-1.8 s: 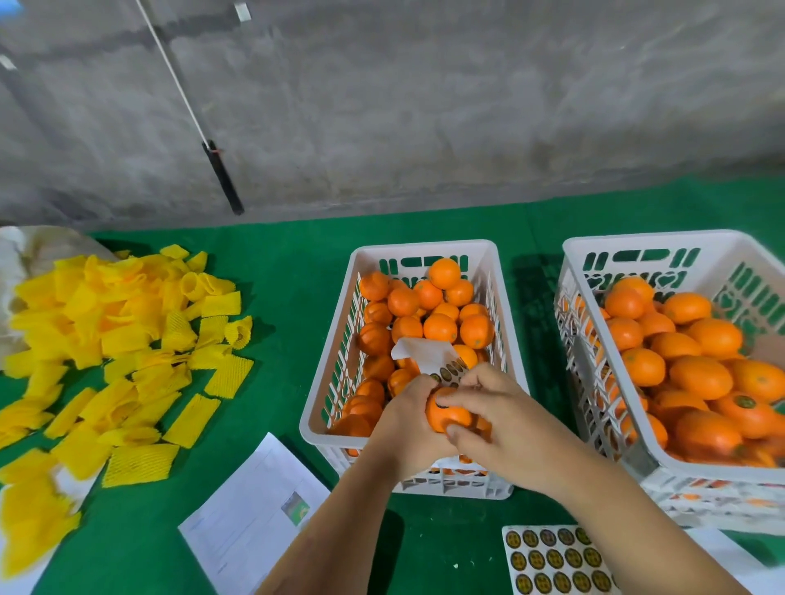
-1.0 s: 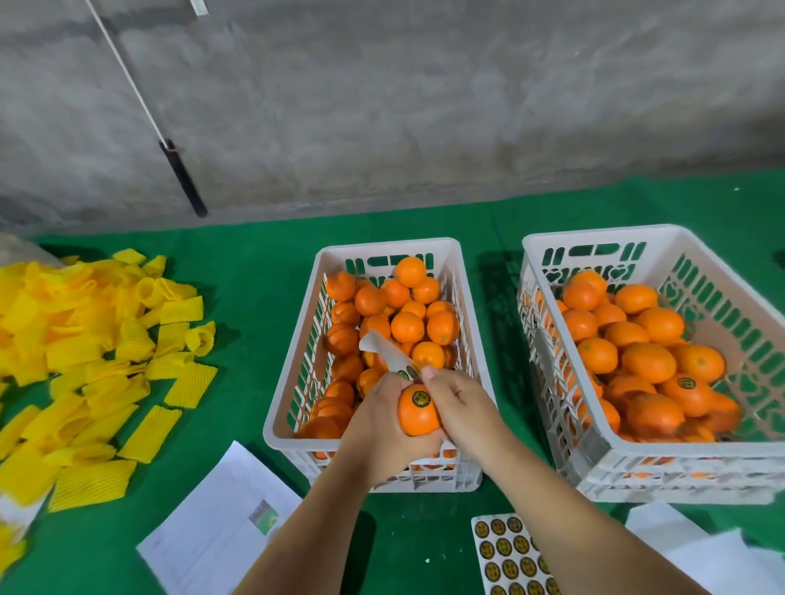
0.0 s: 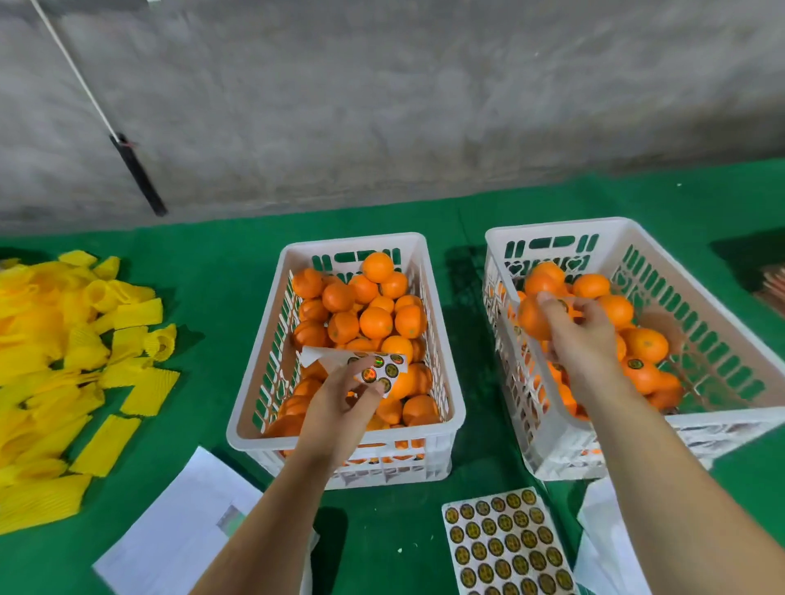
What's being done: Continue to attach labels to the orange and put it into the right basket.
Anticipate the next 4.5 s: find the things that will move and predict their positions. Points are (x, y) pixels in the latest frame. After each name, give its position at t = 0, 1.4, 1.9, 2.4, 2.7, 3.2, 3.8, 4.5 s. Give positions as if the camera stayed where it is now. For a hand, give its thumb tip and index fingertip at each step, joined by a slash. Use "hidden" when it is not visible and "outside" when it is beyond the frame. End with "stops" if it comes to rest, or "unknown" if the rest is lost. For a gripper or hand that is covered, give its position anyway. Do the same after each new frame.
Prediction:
white sheet of round stickers: (358, 367) (440, 290) (434, 293) (426, 291) (403, 303) (363, 338) (371, 348) (348, 356)
orange: hidden hidden hidden hidden (347, 361) (326, 372) (338, 376) (347, 380)
right hand: (543, 291)/(553, 300) (386, 365)/(432, 312) (386, 370)/(428, 319) (388, 368)/(430, 315) (390, 365)/(417, 308) (407, 349)/(406, 324) (375, 369)/(384, 348) (383, 361)/(374, 368)

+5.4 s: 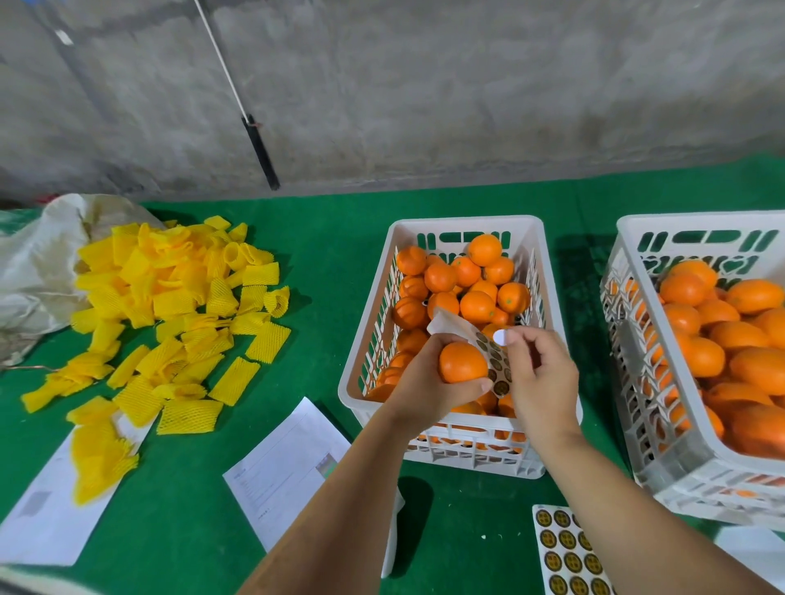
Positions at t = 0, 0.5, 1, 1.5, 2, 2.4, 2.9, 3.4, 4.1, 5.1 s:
white sheet of round stickers: (476, 343) (469, 334) (463, 330) (426, 313) (431, 316) (436, 319) (466, 348) (468, 350) (450, 350) (441, 333)
orange: (462, 364) (471, 375) (464, 372) (458, 354) (460, 360) (464, 362) (591, 312) (734, 283) stops
left hand: (490, 382)/(468, 339) (497, 398)/(476, 354) (476, 379)/(467, 356) (478, 363)/(458, 333) (477, 363)/(463, 336) (489, 381)/(468, 337) (463, 359)/(457, 333) (465, 358)/(459, 333) (427, 334)/(433, 329) (434, 330)/(459, 332)
right hand: (509, 337)/(501, 334) (495, 356)/(487, 350) (464, 379)/(463, 347) (457, 369)/(476, 322) (461, 367)/(466, 329) (460, 352)/(468, 329) (607, 293)/(597, 298) (660, 296)/(705, 283) (495, 403)/(455, 390) (447, 389)/(462, 353)

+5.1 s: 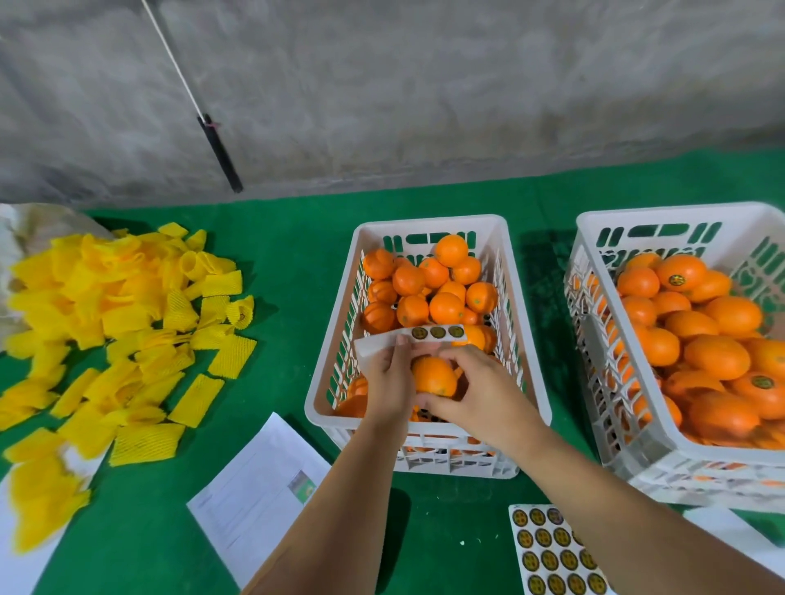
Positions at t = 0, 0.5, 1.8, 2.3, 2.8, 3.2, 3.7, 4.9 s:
white sheet of round stickers: (408, 340) (407, 345) (403, 348) (396, 350) stops
orange: (433, 377) (436, 393) (422, 392) (422, 392) (421, 393) (426, 390) (423, 387) (678, 351)
left hand: (401, 337)/(427, 338) (425, 342)/(437, 377) (395, 340)/(427, 356) (398, 345)/(419, 352) (397, 341)/(417, 347) (393, 337)/(413, 345) (383, 341)/(408, 344) (384, 350)/(407, 346)
right hand: (416, 400)/(430, 360) (449, 360)/(440, 328) (449, 370)/(447, 371) (430, 379)/(441, 381) (432, 365)/(433, 393) (444, 358)/(449, 391) (410, 409)/(409, 371) (586, 351)/(600, 326)

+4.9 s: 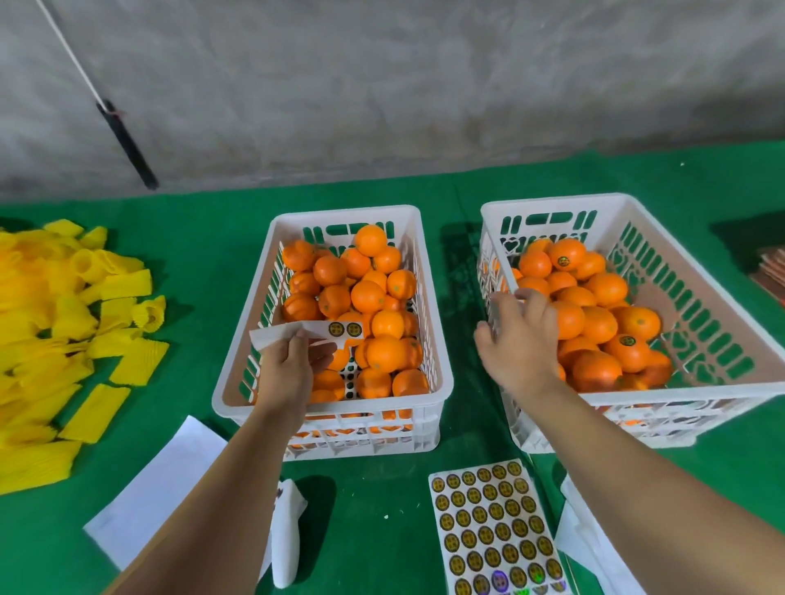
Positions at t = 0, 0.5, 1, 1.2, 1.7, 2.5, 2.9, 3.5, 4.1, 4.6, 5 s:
white sheet of round stickers: (307, 334) (306, 341) (300, 338) (292, 332) (330, 321) (312, 326) (308, 330) (306, 331) (313, 335) (306, 337) (304, 336)
orange: hidden hidden hidden (370, 340) (341, 347) (338, 360) (335, 361) (337, 375) stops
left hand: (296, 336)/(321, 331) (292, 334)/(312, 340) (300, 328)/(320, 332) (293, 327)/(314, 330) (323, 317)/(343, 338) (313, 322)/(324, 341) (309, 323)/(323, 339) (315, 325)/(329, 340) (313, 327)/(327, 345) (312, 326)/(322, 351) (313, 325)/(322, 350)
right hand: (484, 324)/(496, 301) (405, 366)/(371, 322) (398, 378)/(377, 337) (354, 361)/(372, 323) (319, 364)/(354, 334) (326, 376)/(336, 323) (332, 377)/(328, 324) (344, 340)/(336, 327) (345, 345)/(342, 331) (346, 343)/(337, 329) (346, 344)/(346, 334)

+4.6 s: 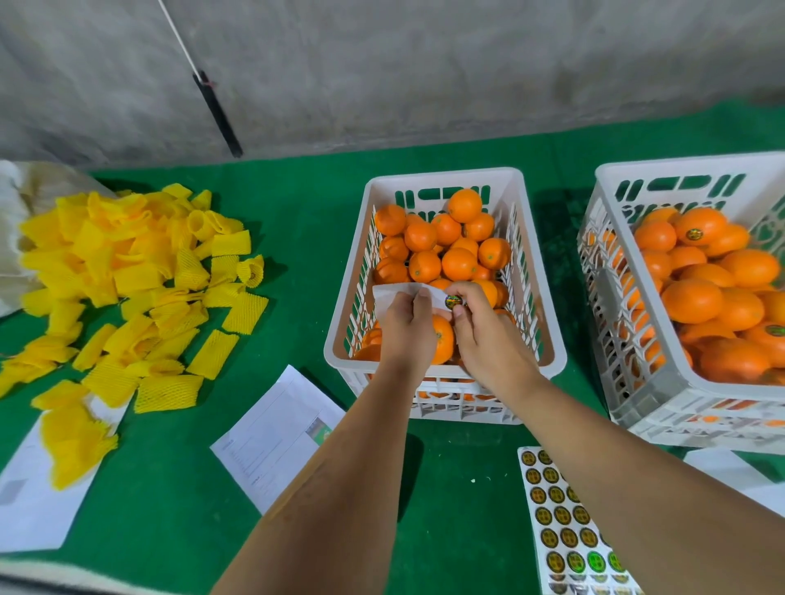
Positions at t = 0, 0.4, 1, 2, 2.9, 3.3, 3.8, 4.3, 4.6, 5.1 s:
white sheet of round stickers: (413, 298) (412, 298) (421, 294) (417, 295) (392, 292) (386, 295) (402, 285) (435, 244) (436, 277) (476, 295)
orange: (439, 340) (439, 339) (441, 340) (439, 340) (416, 327) (418, 321) (458, 310) (526, 290) (656, 260) (698, 244)
left hand: (419, 288)/(428, 313) (420, 287)/(428, 312) (422, 286)/(438, 305) (421, 288)/(432, 312) (385, 289)/(398, 285) (384, 292)/(397, 292) (411, 273)/(429, 266) (423, 235)/(452, 222) (439, 266)/(460, 259) (473, 290)/(486, 293)
right hand: (455, 307)/(446, 293) (455, 308)/(454, 299) (460, 304)/(455, 293) (460, 304)/(455, 306) (442, 322)/(443, 320) (451, 298)/(440, 299) (497, 264)/(464, 280) (584, 257)/(546, 243) (693, 226)/(701, 228) (513, 282)/(500, 293)

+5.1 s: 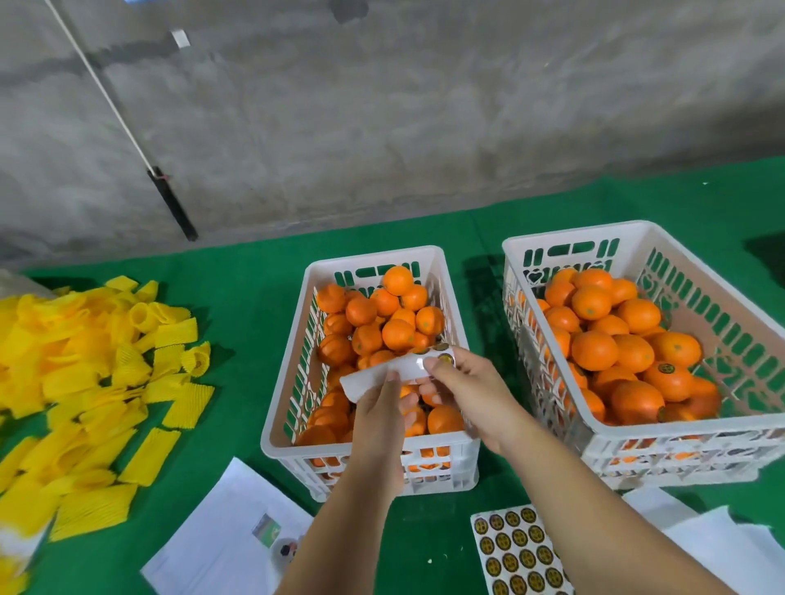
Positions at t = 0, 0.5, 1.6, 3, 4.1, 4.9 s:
white sheet of round stickers: (396, 372) (419, 335) (418, 333) (365, 389) (385, 391) (388, 415)
orange: hidden (382, 361) (329, 363) (342, 386) (348, 388) (372, 391)
left hand: (393, 367)/(404, 369) (389, 370)/(389, 354) (322, 339)/(347, 353) (342, 371)/(358, 368) (352, 373)/(363, 367) (375, 354)/(384, 377)
right hand: (427, 356)/(419, 367) (433, 338)/(433, 325) (431, 339)/(423, 330) (372, 383)/(380, 355) (408, 362)/(412, 382) (393, 384)/(391, 383)

